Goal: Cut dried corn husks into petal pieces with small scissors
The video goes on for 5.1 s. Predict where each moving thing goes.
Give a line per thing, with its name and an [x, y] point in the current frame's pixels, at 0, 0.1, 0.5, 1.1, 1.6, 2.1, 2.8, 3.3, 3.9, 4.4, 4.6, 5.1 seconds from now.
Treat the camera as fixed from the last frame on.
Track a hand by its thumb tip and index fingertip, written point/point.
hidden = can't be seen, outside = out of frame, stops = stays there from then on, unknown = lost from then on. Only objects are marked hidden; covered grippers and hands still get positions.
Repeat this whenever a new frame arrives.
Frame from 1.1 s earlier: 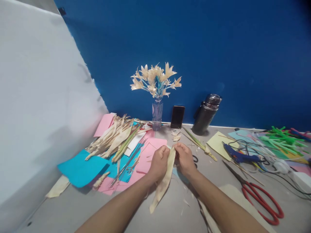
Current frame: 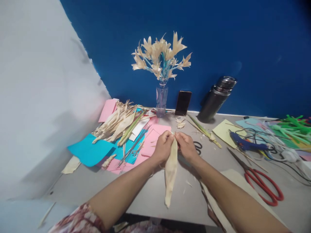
dried corn husk: [171, 168] [174, 173] [178, 172] [175, 170] [174, 165] [170, 167] [169, 166] [169, 166] [165, 169] [166, 166] [166, 165] [163, 161]
left hand: [173, 135]/[171, 141] [173, 134]/[170, 142] [175, 134]/[171, 142] [171, 131]/[169, 139] [175, 134]/[172, 140] [172, 134]/[170, 140] [176, 135]/[177, 144] [177, 134]/[177, 144] [183, 140]/[179, 149] [182, 137]/[178, 146] [178, 136]/[175, 144] unknown
right hand: [175, 134]/[177, 144] [175, 134]/[177, 143] [174, 134]/[177, 143] [174, 136]/[175, 146] [177, 134]/[177, 143] [172, 135]/[174, 142] [177, 133]/[179, 140] [181, 128]/[178, 139] [182, 143]/[181, 140] [184, 142]/[181, 138] [183, 140]/[177, 134] [178, 137]/[180, 139]

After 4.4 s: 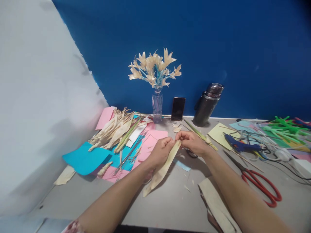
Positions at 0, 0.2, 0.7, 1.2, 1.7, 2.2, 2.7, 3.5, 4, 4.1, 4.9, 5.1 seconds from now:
dried corn husk: [163, 170] [163, 169] [160, 165] [158, 165] [162, 150] [156, 159] [154, 164] [154, 173] [165, 160] [165, 159] [160, 165] [160, 166]
dark-framed eyeglasses: hidden hidden hidden hidden [163, 160] [139, 138] [100, 108] [105, 116] stops
right hand: [180, 145]/[177, 141] [178, 143]/[173, 138] [173, 140]/[176, 143] [173, 140]/[177, 143] [175, 138]/[175, 141] [173, 141]/[173, 144] [170, 143]/[172, 147] [172, 137]/[174, 146] [171, 136]/[174, 143] [170, 136]/[174, 144] [176, 150]/[178, 149] [177, 148]/[180, 147]

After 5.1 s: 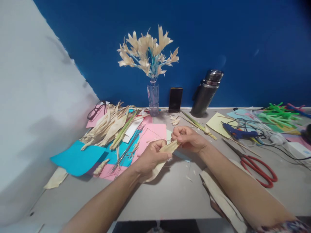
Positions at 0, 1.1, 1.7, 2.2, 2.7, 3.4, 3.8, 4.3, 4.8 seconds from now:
dried corn husk: [160, 162] [161, 162] [160, 165] [161, 168] [164, 167] [167, 164] [169, 151] [171, 135] [175, 140]
left hand: [174, 157]/[161, 155] [173, 154]/[164, 151] [166, 140]/[164, 146] [168, 142]/[162, 146] [169, 143]/[164, 149] [170, 146]/[164, 152] unknown
right hand: [178, 142]/[180, 140] [173, 141]/[174, 138] [166, 137]/[168, 146] [166, 147]/[168, 149] [168, 146]/[170, 149] [171, 143]/[172, 146] [179, 129]/[181, 132] [171, 131]/[172, 134] [167, 146]/[170, 144]

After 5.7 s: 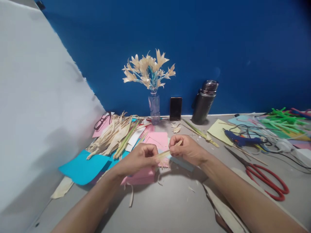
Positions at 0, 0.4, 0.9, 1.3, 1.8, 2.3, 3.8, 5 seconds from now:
dried corn husk: [166, 153] [163, 151] [166, 157] [165, 165] [166, 156] [164, 155] [165, 163] [163, 156]
left hand: [165, 162]/[156, 163] [158, 159]/[150, 161] [169, 159]/[164, 161] [167, 171]/[161, 172] [167, 164]/[160, 167] [167, 162]/[158, 165] [163, 171]/[155, 172] [163, 163]/[154, 166]
right hand: [168, 152]/[171, 149] [187, 136]/[176, 131] [163, 152]/[165, 147] [169, 164]/[167, 160] [163, 163]/[163, 154] [164, 161]/[163, 150] [174, 147]/[165, 154] [171, 153]/[163, 150]

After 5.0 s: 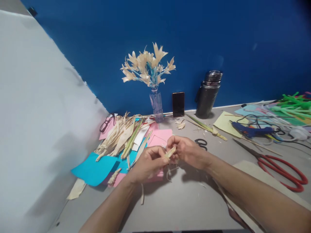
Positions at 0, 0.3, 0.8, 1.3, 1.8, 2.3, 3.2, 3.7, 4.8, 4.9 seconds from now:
dried corn husk: [170, 153] [169, 158] [151, 162] [155, 147] [158, 150] [159, 153] [160, 153] [164, 152] [160, 153] [160, 153]
small black-handled scissors: [200, 144] [200, 144] [195, 143] [199, 129] [174, 137] [170, 143] [174, 138] [188, 146] [186, 157] [186, 157]
left hand: [171, 160]/[161, 163] [171, 165]/[164, 166] [158, 143]/[157, 141] [159, 139]/[159, 134] [159, 134]/[156, 125] [163, 137]/[159, 127] [166, 139]/[163, 132] [162, 151]/[163, 153] [158, 153]/[155, 145] [157, 153]/[154, 145]
right hand: [178, 150]/[169, 147] [175, 155]/[170, 148] [202, 146]/[200, 143] [200, 134]/[199, 133] [172, 141]/[174, 148] [166, 147]/[169, 153] [173, 139]/[172, 150] [202, 151]/[193, 161] [197, 173]/[194, 171] [196, 173]/[194, 170]

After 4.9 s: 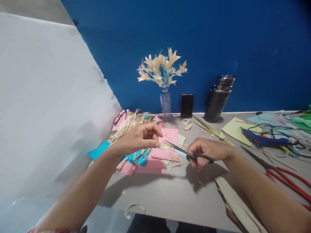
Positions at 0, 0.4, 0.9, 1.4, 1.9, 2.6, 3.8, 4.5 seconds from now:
dried corn husk: [164, 146] [164, 144] [165, 144] [164, 144] [164, 143] [162, 139] [164, 145] [163, 147]
left hand: [162, 145]/[160, 139] [162, 143]/[158, 136] [162, 143]/[159, 138] [161, 143]/[157, 138] [162, 143]/[157, 138] [161, 139]/[154, 134] [161, 142]/[158, 138] [160, 145]/[158, 139]

